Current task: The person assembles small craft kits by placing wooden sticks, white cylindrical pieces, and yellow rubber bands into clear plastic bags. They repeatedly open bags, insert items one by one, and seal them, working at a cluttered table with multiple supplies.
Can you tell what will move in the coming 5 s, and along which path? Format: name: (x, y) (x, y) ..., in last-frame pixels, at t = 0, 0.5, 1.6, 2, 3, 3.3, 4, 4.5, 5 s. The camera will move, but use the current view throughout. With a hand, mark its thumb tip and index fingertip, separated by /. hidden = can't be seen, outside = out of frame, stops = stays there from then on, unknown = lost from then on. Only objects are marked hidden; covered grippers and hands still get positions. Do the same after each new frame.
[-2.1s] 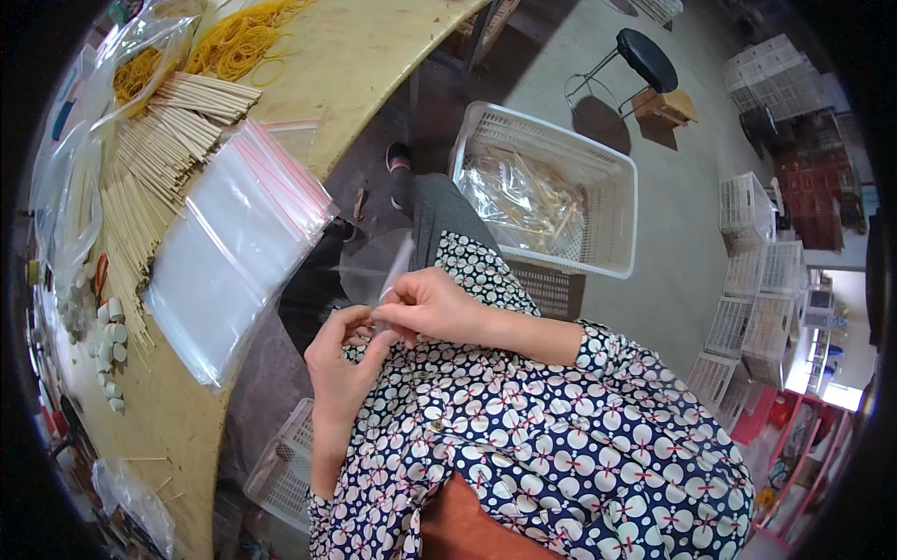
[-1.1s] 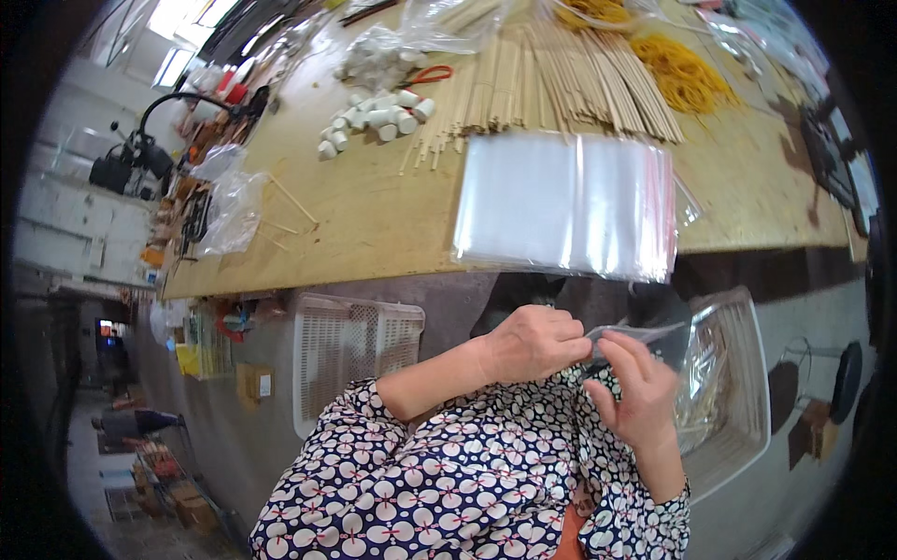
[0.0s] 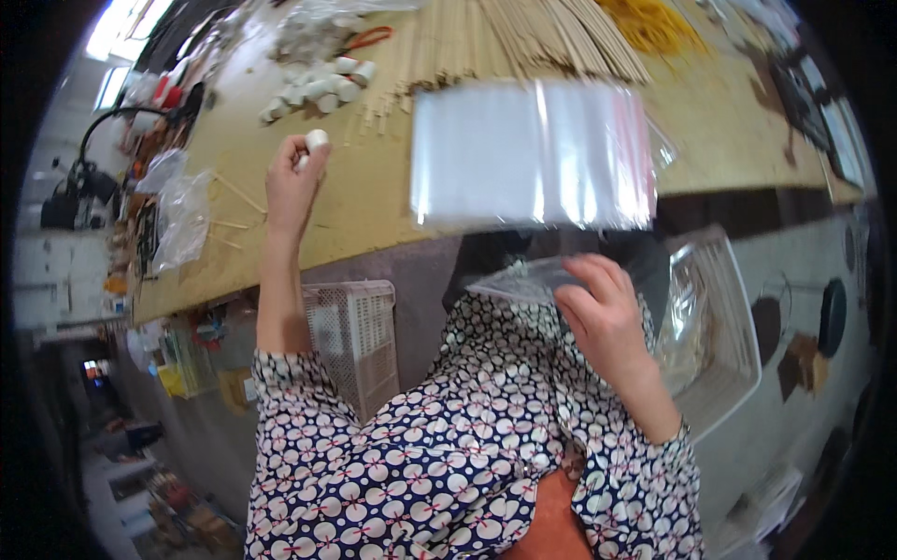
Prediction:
clear zip bag: (530, 283) (549, 281) (558, 291) (557, 282) (599, 294) (595, 291) (585, 271) (573, 290) (557, 297)
bunch of white cylinders: (313, 144) (571, 274) (570, 289) (571, 274) (618, 295) (615, 293) (609, 270) (592, 291) hidden
short thin wooden stick: hidden hidden (358, 108) (533, 264) (593, 297) (588, 294) (581, 271) hidden hidden
pair of long wooden sticks: hidden hidden hidden hidden hidden (452, 34) (461, 231) (565, 291) (574, 290)
left hand: (328, 151)/(318, 152) (538, 258)/(542, 235) (349, 71)/(350, 74) (549, 265)/(550, 239) (481, 10)/(465, 21) (469, 3)/(466, 12) (527, 238)/(532, 226) (501, 276)/(500, 243) (520, 304)/(520, 294)
right hand: (568, 305)/(568, 297) (578, 320)/(581, 314) (585, 322)/(588, 317) (589, 316)/(592, 310) (617, 329)/(621, 322) (614, 328)/(619, 323) (612, 315)/(618, 309) (605, 329)/(607, 321) (565, 348)/(571, 332)

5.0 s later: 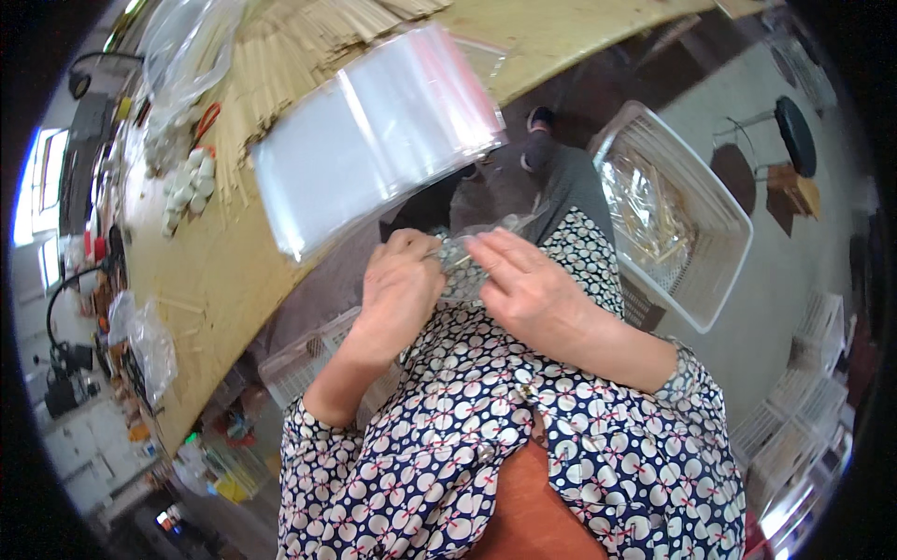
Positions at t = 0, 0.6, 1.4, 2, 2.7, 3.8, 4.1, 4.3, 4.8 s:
clear zip bag: (469, 256) (502, 233) (523, 233) (521, 225) (529, 241) (527, 221) (527, 219) (521, 224) (503, 247)
bunch of white cylinders: hidden hidden hidden (540, 220) hidden hidden hidden hidden (517, 240)
pair of long wooden sticks: (484, 241) (536, 219) (525, 223) (518, 220) hidden (519, 220) (520, 219) (513, 225) (496, 246)
thick wooden stick: hidden hidden (349, 34) (313, 22) hidden hidden hidden hidden (498, 249)
small bunch of yellow rubber bands: hidden hidden hidden hidden hidden outside outside outside (498, 151)
left hand: (442, 278)/(438, 269) (479, 262)/(475, 251) (349, 9)/(339, 31) (280, 76)/(280, 83) (489, 219)/(502, 204) outside outside outside (462, 133)/(491, 140)
right hand: (496, 303)/(496, 284) (512, 286)/(511, 270) (554, 264)/(556, 255) (563, 256)/(566, 245) (540, 263)/(536, 253) (565, 253)/(564, 242) (564, 249)/(563, 236) (560, 253)/(559, 241) (545, 269)/(548, 260)

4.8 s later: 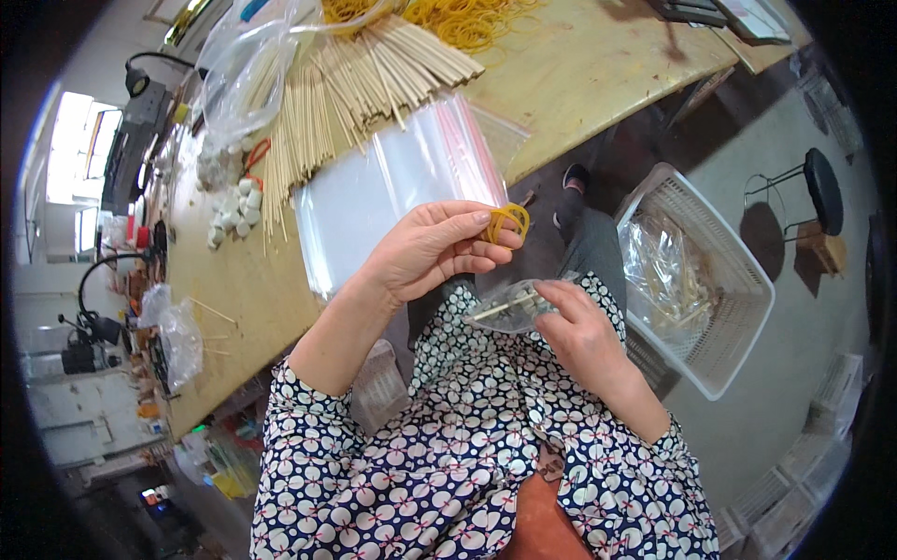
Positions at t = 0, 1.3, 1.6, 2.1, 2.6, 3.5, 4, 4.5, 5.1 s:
clear zip bag: (510, 308) (513, 299) (525, 297) (526, 298) (520, 298) (513, 288) (480, 301) (494, 303) (498, 307)
bunch of white cylinders: (524, 302) (527, 296) (539, 292) (539, 295) (536, 294) (497, 295) (475, 295) hidden hidden
pair of long wooden sticks: (505, 307) (506, 304) (516, 299) (518, 300) (512, 298) (481, 300) (464, 300) (497, 303) (497, 315)
thick wooden stick: (506, 309) hidden hidden hidden hidden hidden (464, 304) hidden hidden
small bunch of yellow rubber bands: (507, 224) (482, 97) (469, 73) (438, 31) (445, 52) (493, 293) (494, 287) (506, 300) (508, 313)
left hand: (475, 207)/(503, 213) (468, 98)/(477, 100) (466, 62)/(462, 65) (441, 34)/(440, 18) (444, 46)/(446, 45) (475, 279)/(506, 286) (446, 293)/(449, 259) (448, 309)/(457, 297) (439, 302)/(451, 298)
right hand: (547, 331)/(550, 324) (546, 327)/(548, 320) (557, 324)/(561, 316) (559, 323)/(561, 316) (555, 322)/(558, 316) (530, 323)/(532, 317) (521, 325)/(517, 315) (534, 312)/(530, 300) (556, 291)/(550, 285)

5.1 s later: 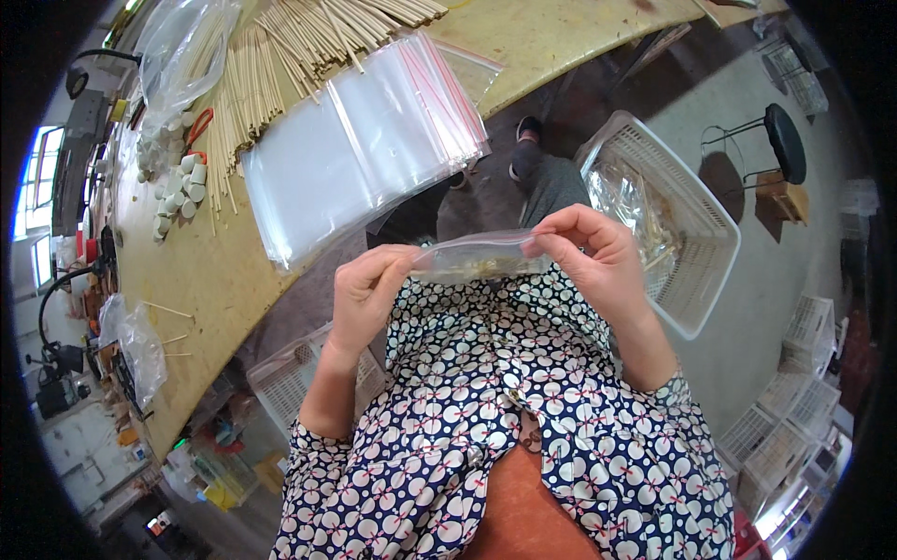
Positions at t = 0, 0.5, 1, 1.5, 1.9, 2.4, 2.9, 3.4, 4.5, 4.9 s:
clear zip bag: (476, 259) (514, 247) (499, 259) (513, 240) (486, 224) (485, 212) (501, 211) (502, 217) (496, 222) (501, 225)
pair of long wooden sticks: (476, 267) hidden hidden hidden (483, 251) (487, 243) (514, 233) (510, 229) (508, 231) (523, 238)
thick wooden stick: hidden hidden hidden hidden (483, 255) (482, 249) (505, 239) (506, 235) (504, 234) (518, 244)
small bunch of yellow rubber bands: (489, 265) hidden hidden hidden (510, 234) (530, 226) (535, 207) (534, 201) (519, 210) (527, 209)
left hand: (410, 260)/(422, 255) (490, 255)/(487, 251) (435, 288)/(430, 285) (444, 260)/(443, 254) (428, 256)/(433, 255) (393, 252)/(397, 251) (397, 249)/(396, 255) (411, 247)/(409, 250) (407, 256)/(405, 256) (417, 268)/(416, 272)
right hand: (540, 236)/(532, 230) (532, 240)/(533, 232) (555, 222)/(550, 221) (581, 208)/(573, 204) (563, 222)/(573, 200) (533, 239)/(518, 215) (557, 223)/(547, 214) (562, 216)/(549, 212) (570, 214)/(558, 202) (569, 212)/(552, 200)

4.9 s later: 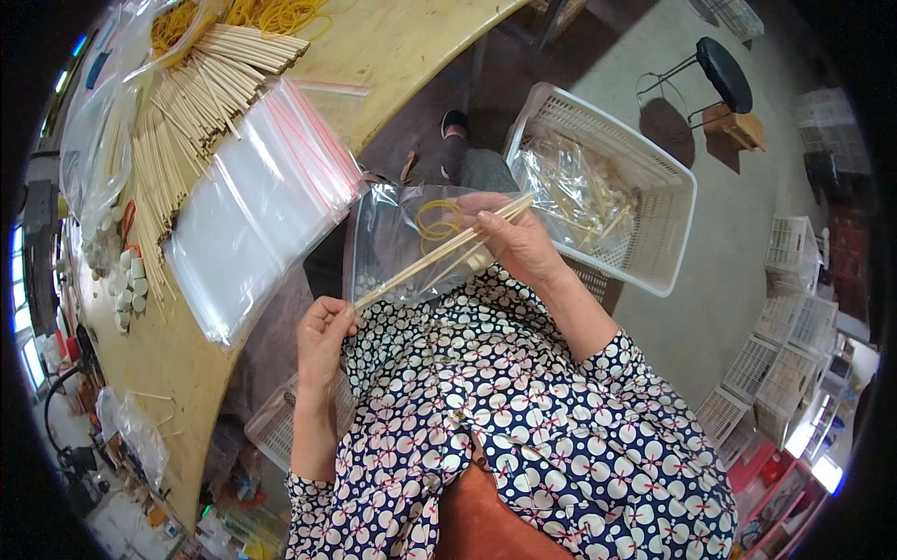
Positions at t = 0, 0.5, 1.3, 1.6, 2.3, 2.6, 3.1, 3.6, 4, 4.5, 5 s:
clear zip bag: (418, 244) (429, 231) (414, 267) (411, 273) (426, 296) (555, 224) (556, 201) stops
bunch of white cylinders: (478, 259) (504, 246) hidden hidden hidden hidden hidden hidden hidden hidden hidden
short thin wooden stick: (451, 267) (474, 260) hidden hidden hidden hidden hidden hidden hidden hidden hidden
pair of long wooden sticks: (443, 251) (448, 241) (408, 274) (391, 289) hidden hidden hidden hidden hidden hidden hidden
small bunch of yellow rubber bands: (440, 220) (455, 208) hidden hidden hidden hidden hidden hidden hidden hidden hidden
clear zip bag: (262, 207) (262, 207) (262, 207) (262, 207) (262, 207) (262, 207) (255, 199) (364, 273) (375, 284) (410, 267) (413, 262)
left hand: (350, 306)/(351, 309) (354, 307)/(355, 311) (357, 315)/(354, 310) (356, 312)/(351, 309) (359, 322)/(354, 330) (296, 288)/(294, 303) (249, 176)/(249, 178) (354, 281)/(350, 276) (391, 316)/(393, 308) (409, 283)/(406, 268) (385, 262)/(383, 255)
right hand: (483, 212)/(464, 203) (492, 202)/(489, 202) (448, 232)/(434, 206) (432, 280)/(417, 252) (458, 277)/(455, 271) (599, 199)/(595, 195) (577, 209)/(571, 192) (419, 268)/(417, 280) (431, 298)/(436, 304) (430, 280)/(435, 293) (426, 280)/(438, 298)

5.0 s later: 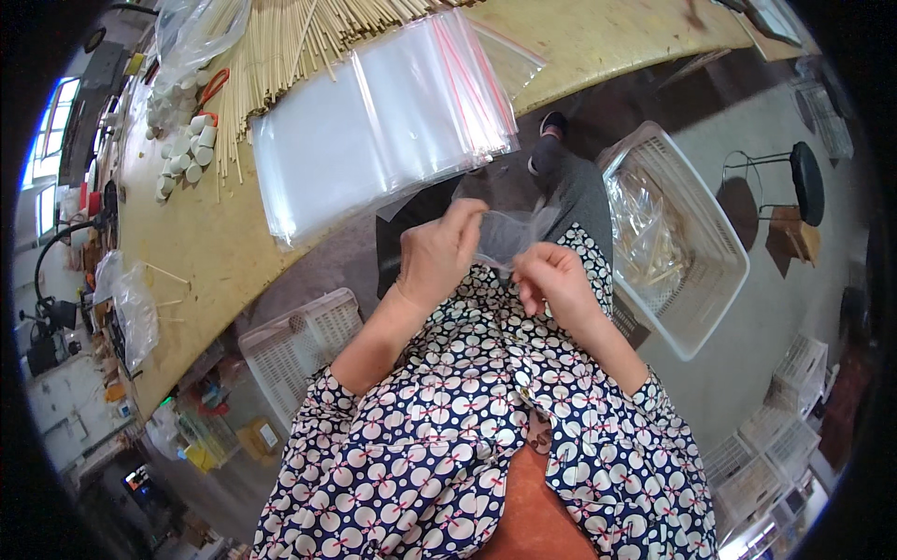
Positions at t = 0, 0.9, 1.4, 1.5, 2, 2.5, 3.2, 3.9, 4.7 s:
clear zip bag: (507, 235) (439, 270) (438, 270) (430, 258) (445, 246) (475, 257) (476, 251) (461, 245) (533, 216)
bunch of white cylinders: (168, 182) (168, 182) (182, 187) (196, 190) (427, 240) (485, 258) (484, 253) (466, 246) (560, 205)
short thin wooden stick: hidden hidden hidden hidden hidden (235, 144) (202, 121) (451, 263) hidden
thick wooden stick: (303, 38) (303, 38) (303, 38) (303, 38) (303, 38) (303, 38) (303, 38) (303, 38) (450, 222)
left hand: (481, 225)/(481, 218) (251, 191)/(236, 167) (200, 181)/(183, 171) (212, 190)/(196, 175) (395, 263)/(416, 242) (236, 118)/(227, 129) (213, 142)/(214, 146) (339, 94)/(328, 76) (321, 250)/(333, 232)
right hand: (514, 258)/(519, 279) (500, 261)/(475, 253) (485, 270)/(469, 262) (481, 269)/(466, 262) (486, 283)/(482, 270) (516, 279)/(519, 273) (519, 280)/(519, 272) (510, 277)/(510, 270) (566, 254)/(569, 242)

